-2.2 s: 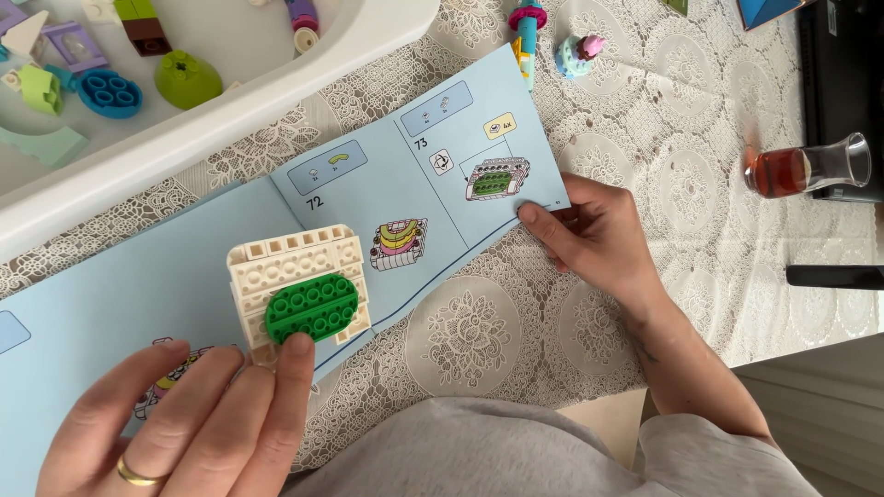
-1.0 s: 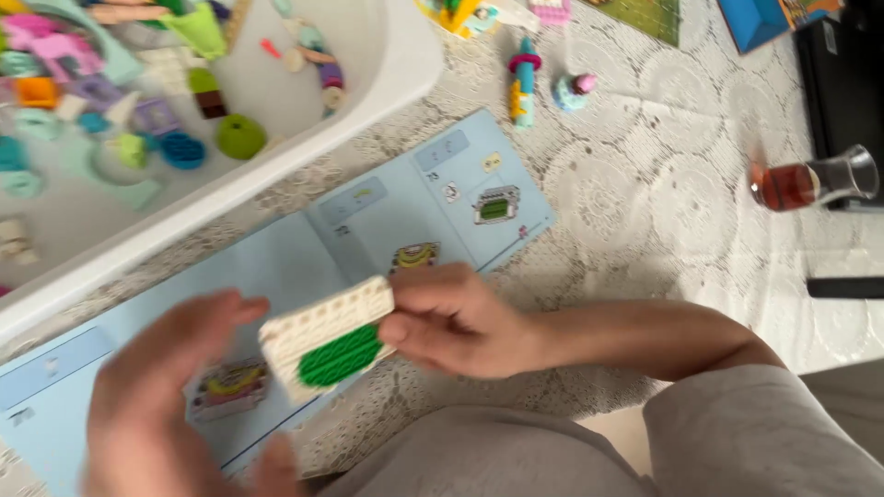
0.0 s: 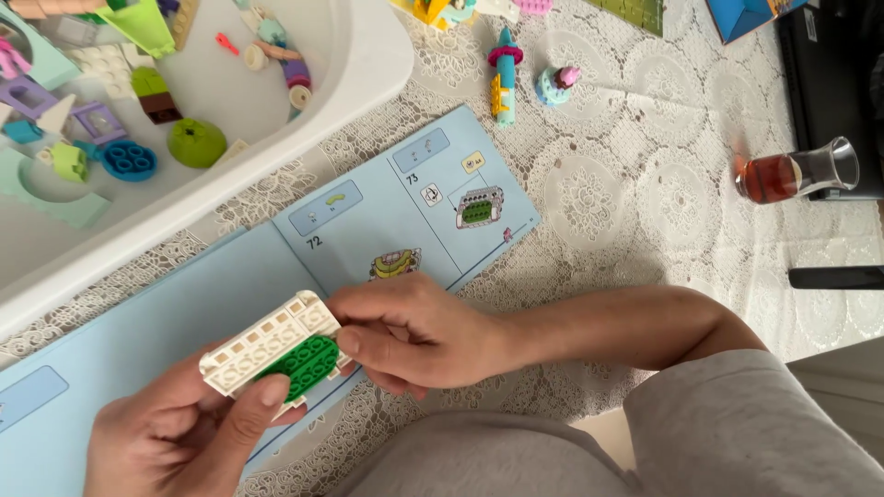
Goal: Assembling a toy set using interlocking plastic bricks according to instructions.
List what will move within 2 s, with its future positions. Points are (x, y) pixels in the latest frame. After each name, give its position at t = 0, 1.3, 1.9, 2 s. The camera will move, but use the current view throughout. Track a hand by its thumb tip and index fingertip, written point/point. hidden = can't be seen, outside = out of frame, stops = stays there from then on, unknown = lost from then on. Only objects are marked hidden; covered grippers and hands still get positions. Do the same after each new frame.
white brick assembly with green oval plate: (280, 359) (261, 383) hidden hidden
left hand: (269, 386)/(270, 333) (279, 385)/(267, 351) (241, 349)/(237, 324) (226, 358)/(224, 337)
right hand: (341, 337)/(321, 352) (363, 355)/(372, 375) outside (325, 7)/outside

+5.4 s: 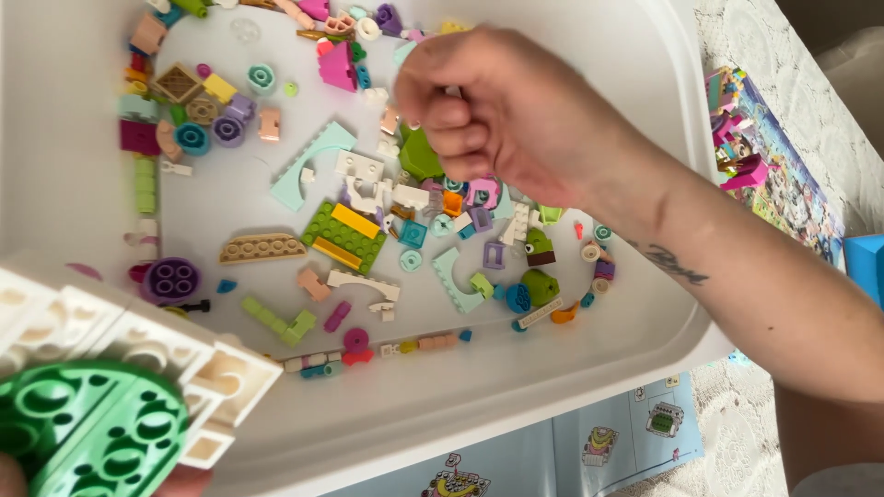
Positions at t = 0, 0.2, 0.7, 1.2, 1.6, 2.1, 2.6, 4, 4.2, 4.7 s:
white brick assembly with green oval plate: hidden hidden hidden outside (501, 470) (479, 410) stops
tiny white brick piece: (307, 175) (307, 175) (310, 171) (479, 222) (567, 402) (572, 449) (568, 461) (574, 433) (561, 434) (584, 430)
right hand: (436, 67)/(428, 123) (406, 49)/(354, 77) (329, 179)/(338, 151) (490, 241)/(490, 208) (567, 413)/(573, 393) (574, 462)/(583, 431) (568, 465)/(589, 445) (564, 429)/(577, 411) (553, 443)/(572, 417) (580, 419)/(579, 409)

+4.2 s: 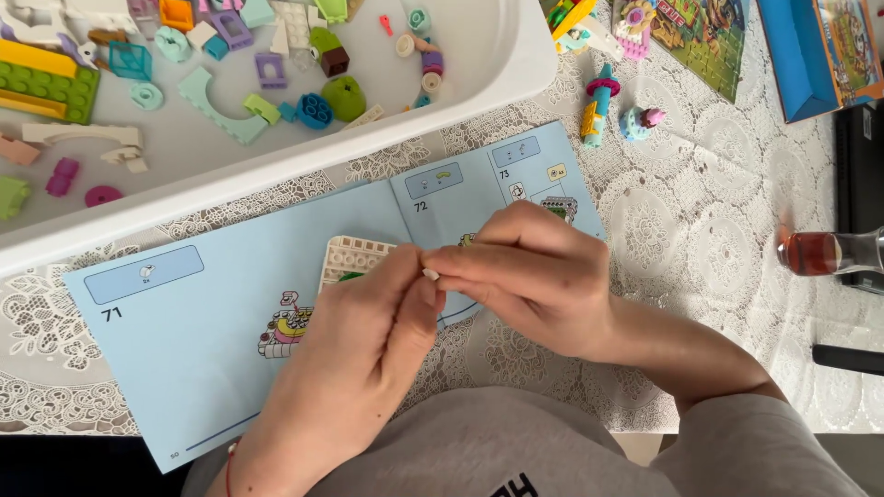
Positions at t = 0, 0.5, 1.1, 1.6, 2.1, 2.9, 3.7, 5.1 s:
tiny white brick piece: (431, 273) (454, 262) hidden hidden hidden hidden hidden hidden
left hand: (430, 283)/(424, 298) (458, 299)/(434, 271) (446, 292)/(449, 303) (430, 272)/(437, 289) (431, 265)/(452, 305) (488, 290)/(483, 310) (482, 309)/(471, 331) (477, 317)/(468, 341)
right hand: (440, 289)/(442, 254) (461, 256)/(460, 247) (452, 292)/(455, 278) (442, 275)/(443, 266) (445, 275)/(448, 263) (506, 285)/(509, 270) (480, 317)/(485, 291) (478, 339)/(491, 302)

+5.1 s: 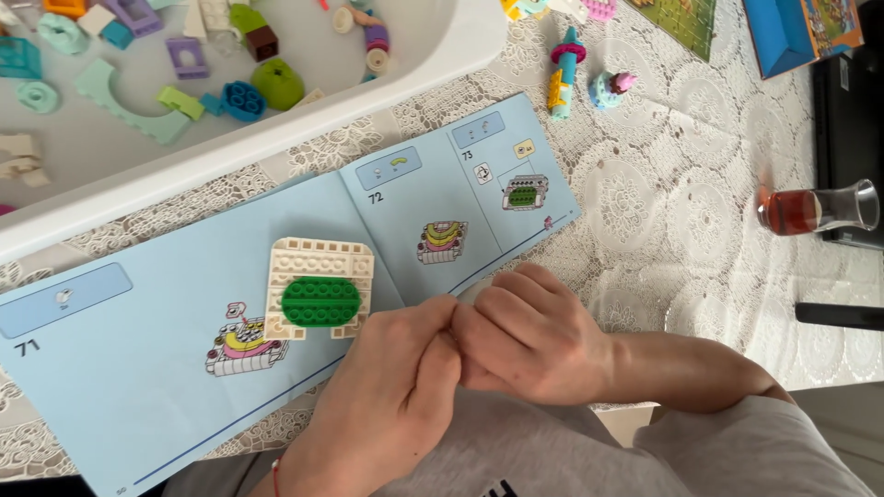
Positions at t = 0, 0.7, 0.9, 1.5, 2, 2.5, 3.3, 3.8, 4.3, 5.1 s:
left hand: (446, 333)/(439, 357) (434, 339)/(433, 355) (429, 340)/(432, 355) (431, 334)/(426, 359) (420, 339)/(431, 345) (429, 339)/(424, 349) (434, 327)/(430, 335) (442, 361)/(443, 346) (448, 398)/(443, 385) (449, 402)/(449, 368)
right hand: (450, 353)/(461, 315) (457, 351)/(454, 327) (456, 353)/(450, 328) (445, 349)/(448, 320) (430, 333)/(433, 314) (434, 341)/(437, 317) (448, 321)/(456, 300) (458, 325)/(469, 312) (482, 378)/(475, 368) (466, 390)/(465, 365)

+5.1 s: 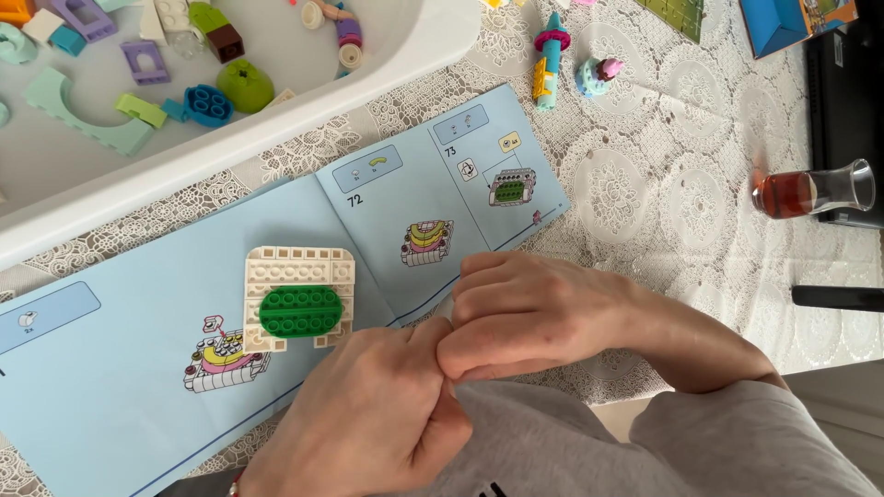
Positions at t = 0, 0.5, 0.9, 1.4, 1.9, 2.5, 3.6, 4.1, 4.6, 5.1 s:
white brick assembly with green oval plate: (298, 298) (298, 298) (298, 298) (298, 298) (298, 298) (326, 302) (321, 306) (319, 304) (247, 325) (247, 325)
tiny white brick piece: hidden (448, 347) (414, 295) (397, 317) (392, 303) (387, 287) hidden hidden (348, 344) hidden
left hand: (441, 398)/(439, 363) (421, 369)/(444, 354) (272, 319)/(296, 372) (210, 311)/(244, 313) (209, 315)/(223, 320) (264, 335)/(238, 351) (341, 355)/(288, 261) (340, 360)/(267, 247) (212, 485)/(311, 240) (367, 442)/(335, 259)
right hand: (456, 385)/(454, 360) (450, 373)/(461, 341) (432, 307)/(424, 286) (408, 331)/(404, 320) (396, 341)/(402, 322) (398, 293)/(399, 284) (392, 271)/(363, 272) (388, 277)/(366, 264) (382, 383)/(359, 338) (424, 344)/(394, 321)

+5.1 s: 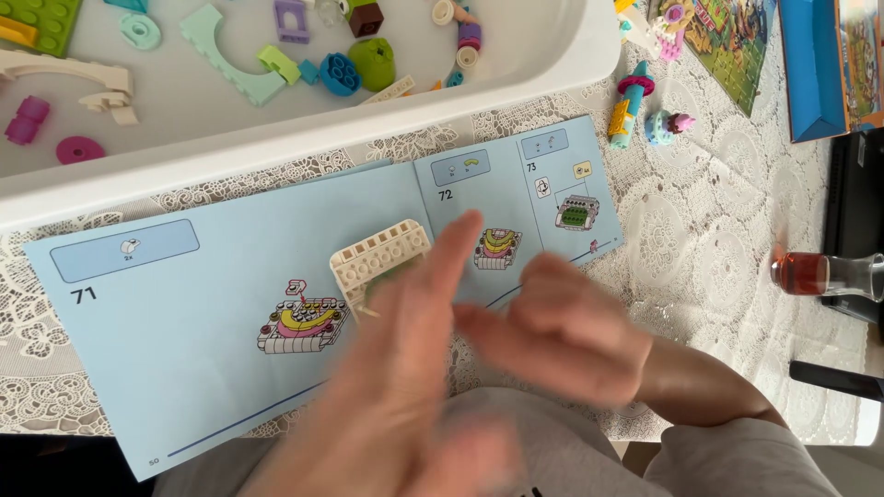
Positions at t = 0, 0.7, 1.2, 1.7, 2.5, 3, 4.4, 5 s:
white brick assembly with green oval plate: (376, 265) (412, 279) (421, 278) (431, 264) (426, 268) (405, 263) (415, 253) (433, 285)
small white brick piece: hidden hidden hidden (508, 259) (448, 169) hidden (485, 242) (475, 228)
left hand: (493, 401)/(443, 228) (415, 330)/(415, 242) (420, 328)/(420, 242) (453, 327)/(448, 248) (402, 289)/(402, 219) (405, 298)/(398, 226) (412, 316)/(412, 230) (446, 306)/(411, 239)
right hand: (488, 332)/(477, 301) (458, 291)/(447, 266) (465, 309)/(445, 267) (529, 293)/(477, 160) (490, 207)/(479, 162) (453, 260)/(441, 230) (497, 234)/(494, 238) (489, 234)/(479, 216)

